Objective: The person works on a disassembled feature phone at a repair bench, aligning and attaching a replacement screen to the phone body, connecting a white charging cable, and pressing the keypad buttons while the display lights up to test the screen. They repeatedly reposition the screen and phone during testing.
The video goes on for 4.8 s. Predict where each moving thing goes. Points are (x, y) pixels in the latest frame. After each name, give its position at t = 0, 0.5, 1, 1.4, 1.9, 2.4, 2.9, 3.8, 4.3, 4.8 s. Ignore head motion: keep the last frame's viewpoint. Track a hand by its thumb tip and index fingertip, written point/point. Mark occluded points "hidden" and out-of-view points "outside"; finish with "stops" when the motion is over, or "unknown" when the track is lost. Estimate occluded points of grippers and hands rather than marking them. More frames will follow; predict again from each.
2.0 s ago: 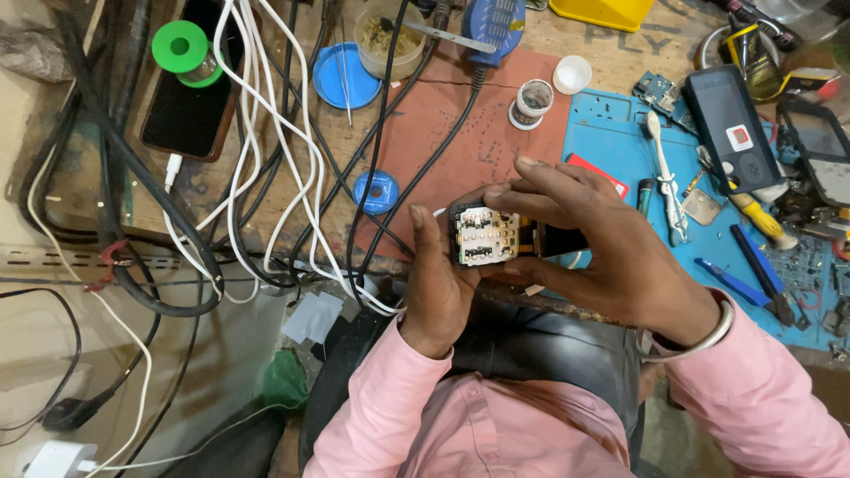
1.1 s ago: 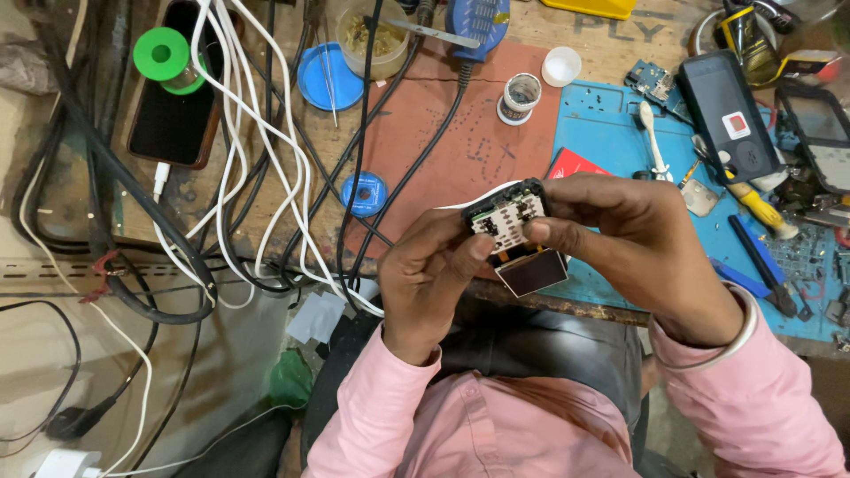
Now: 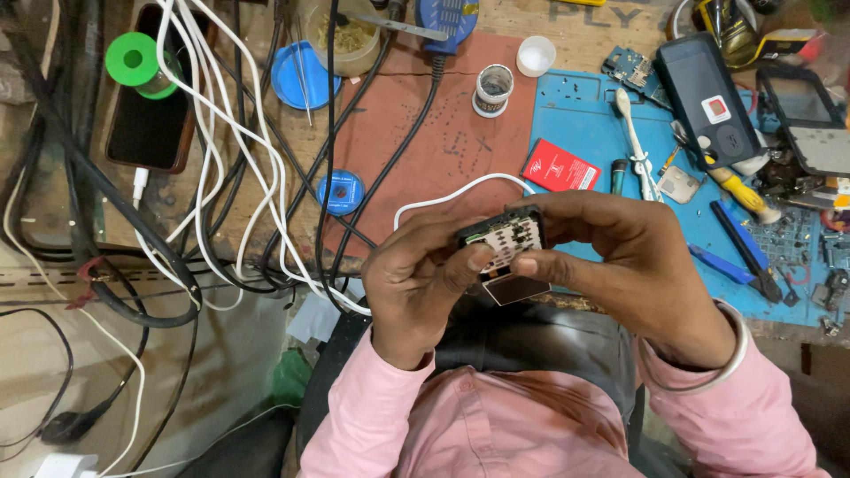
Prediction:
disassembled feature phone with screen: (509, 256) (529, 274) (520, 263) (510, 259) (513, 269) (517, 271) (517, 275) (464, 224) (468, 256) (439, 244)
left hand: (482, 257)/(478, 220) (498, 277)/(502, 256) (489, 247)/(488, 211) (486, 269)/(496, 236) (486, 277)/(494, 250) (495, 294)/(494, 272) (501, 304)/(492, 248) (401, 257)/(391, 199) (495, 300)/(489, 249) (455, 264)/(405, 195)
right hand: (532, 267)/(520, 212) (549, 253)/(533, 217) (548, 247)/(531, 198) (549, 265)/(531, 235) (553, 272)/(538, 251) (555, 257)/(545, 217) (559, 270)/(551, 230) (644, 202)/(557, 176) (531, 221)/(511, 179) (569, 193)/(592, 140)

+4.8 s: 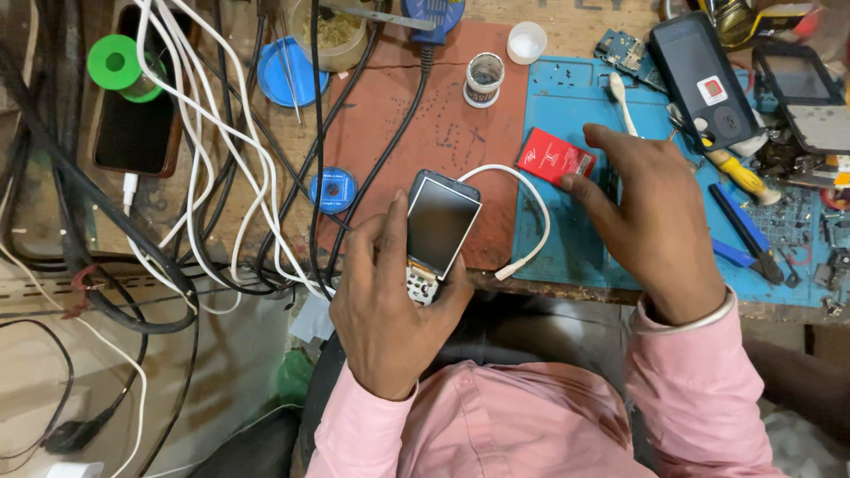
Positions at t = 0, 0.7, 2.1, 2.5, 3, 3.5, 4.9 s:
disassembled feature phone with screen: (436, 239) (442, 217) (475, 217) (472, 226) (471, 236) (407, 205) (425, 166)
red phone battery: (555, 159) (612, 234) (468, 241) (467, 250) (464, 260) hidden hidden
white charging cable: (511, 170) (511, 170) (511, 170) (511, 170) (511, 170) (517, 174) (496, 307)
left hand: (453, 259)/(399, 191) (400, 218)/(441, 190) (433, 213)/(465, 195) (436, 223)/(465, 201) (441, 242)/(463, 206) (448, 222)/(382, 166) (446, 194)/(411, 156)
right hand: (566, 183)/(587, 128) (590, 253)/(599, 224) (483, 242)/(492, 192) (445, 322)/(488, 203) (454, 318)/(483, 221) (526, 296)/(517, 256) (518, 261)/(506, 265)

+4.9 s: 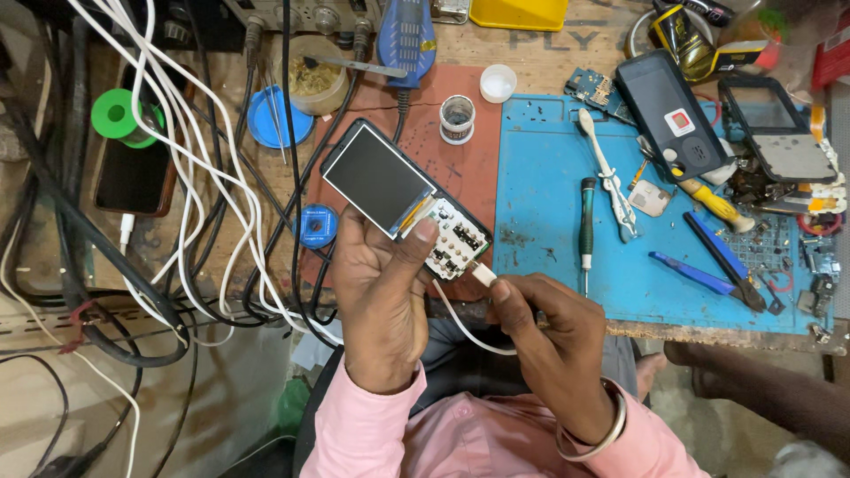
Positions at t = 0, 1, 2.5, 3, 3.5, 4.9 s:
disassembled feature phone with screen: (405, 199) (407, 232) (440, 236) (437, 230) (443, 222) (436, 260)
white charging cable: (470, 337) (438, 381) (444, 381) (448, 369) (446, 359) (444, 390)
left hand: (425, 225)/(393, 189) (416, 250)/(411, 218) (449, 261)/(433, 219) (445, 254)/(431, 213) (450, 248)/(449, 219) (446, 284)/(442, 262)
right hand: (501, 289)/(491, 292) (495, 283)/(501, 283) (514, 272)/(522, 276) (518, 256)/(528, 262) (520, 248)/(529, 255) (520, 304)/(520, 298)

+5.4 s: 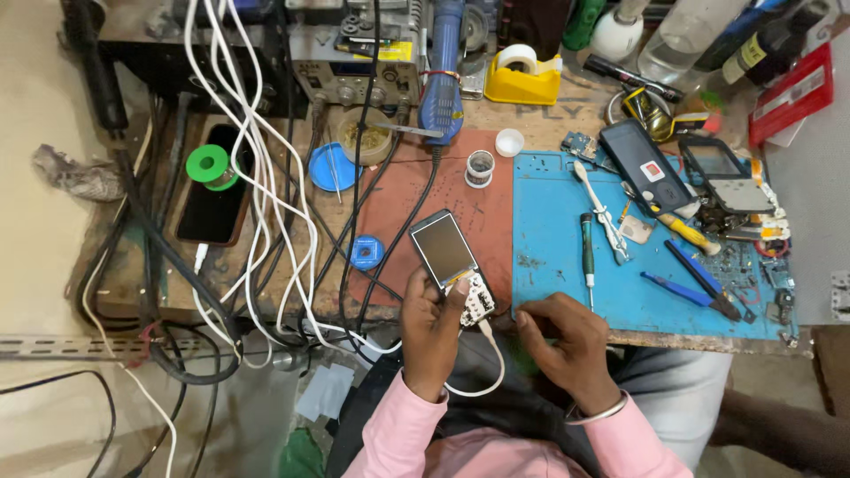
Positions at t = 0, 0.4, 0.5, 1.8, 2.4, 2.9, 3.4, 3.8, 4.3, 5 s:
disassembled feature phone with screen: (452, 266) (445, 256) (441, 256) (415, 258) (443, 253) (443, 254) (452, 261) (453, 250) (480, 281) (444, 275)
white charging cable: (478, 393) (475, 380) (474, 380) (491, 357) (501, 372) (504, 372) (504, 373) (493, 383) (506, 402) (476, 408)
left hand: (461, 286)/(454, 265) (455, 273)/(444, 250) (452, 271)/(439, 250) (437, 270)/(407, 246) (471, 276)/(437, 254) (479, 278)/(443, 256) (489, 284)/(457, 257) (482, 281)/(466, 263) (503, 314)/(491, 293) (474, 315)/(457, 297)
right hand: (522, 313)/(525, 309) (515, 301)/(519, 301) (512, 303)/(515, 302) (502, 320)/(507, 292) (514, 318)/(527, 304) (520, 316)/(530, 303) (525, 316)/(534, 303) (509, 322)/(517, 310) (539, 349)/(545, 330) (518, 342)/(519, 323)

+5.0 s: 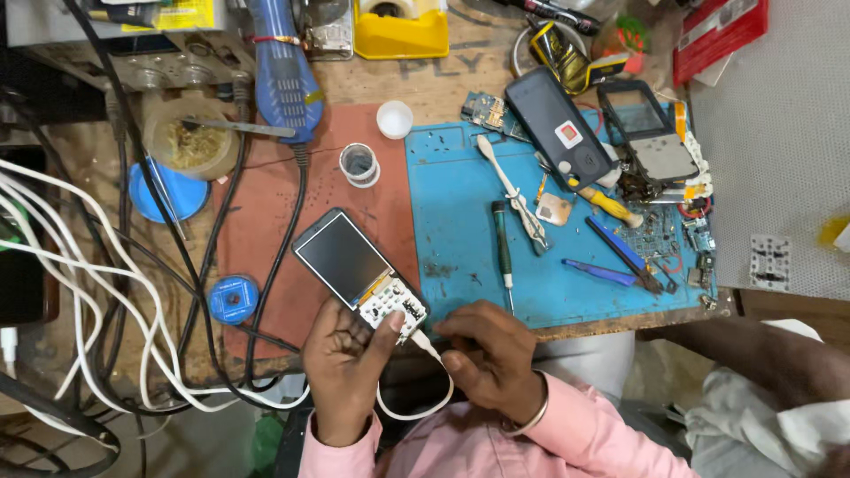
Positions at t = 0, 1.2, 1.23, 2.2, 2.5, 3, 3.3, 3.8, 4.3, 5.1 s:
disassembled feature phone with screen: (360, 276) (304, 287) (297, 290) (372, 277) (373, 278) (394, 272) (392, 264) stops
white charging cable: (413, 417) (397, 419) (392, 422) (412, 411) (414, 410) (427, 401) (431, 397) (446, 379) stops
left hand: (399, 315)/(379, 298) (341, 330)/(311, 285) (336, 331)/(308, 288) (398, 315)/(385, 294) (399, 315)/(385, 293) (413, 310)/(403, 277) (415, 305)/(403, 274) stops
right hand: (444, 351)/(445, 323) (452, 324)/(443, 312) (451, 324)/(443, 311) (462, 323)/(451, 310) (463, 323)/(453, 311) (480, 304)/(467, 300) (478, 296)/(471, 293) (458, 324)/(447, 313) (459, 322)/(450, 309) (459, 321)/(450, 307)

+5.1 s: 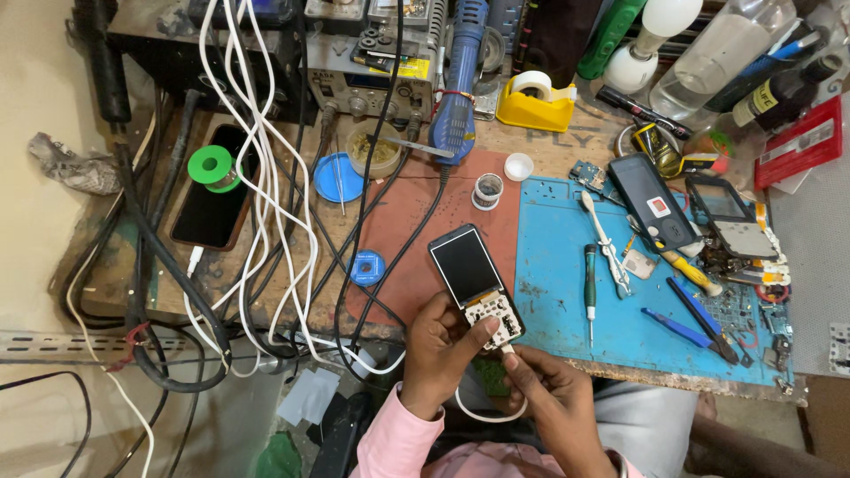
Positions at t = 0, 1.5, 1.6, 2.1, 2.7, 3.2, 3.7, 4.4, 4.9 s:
right hand: (514, 366)/(505, 353) (540, 345)/(545, 323) (536, 342)/(541, 326) (536, 342)/(539, 327) (536, 342)/(541, 328) (536, 342)/(540, 329) (536, 342)/(541, 328) (533, 343)/(537, 330) (507, 362)/(517, 313)

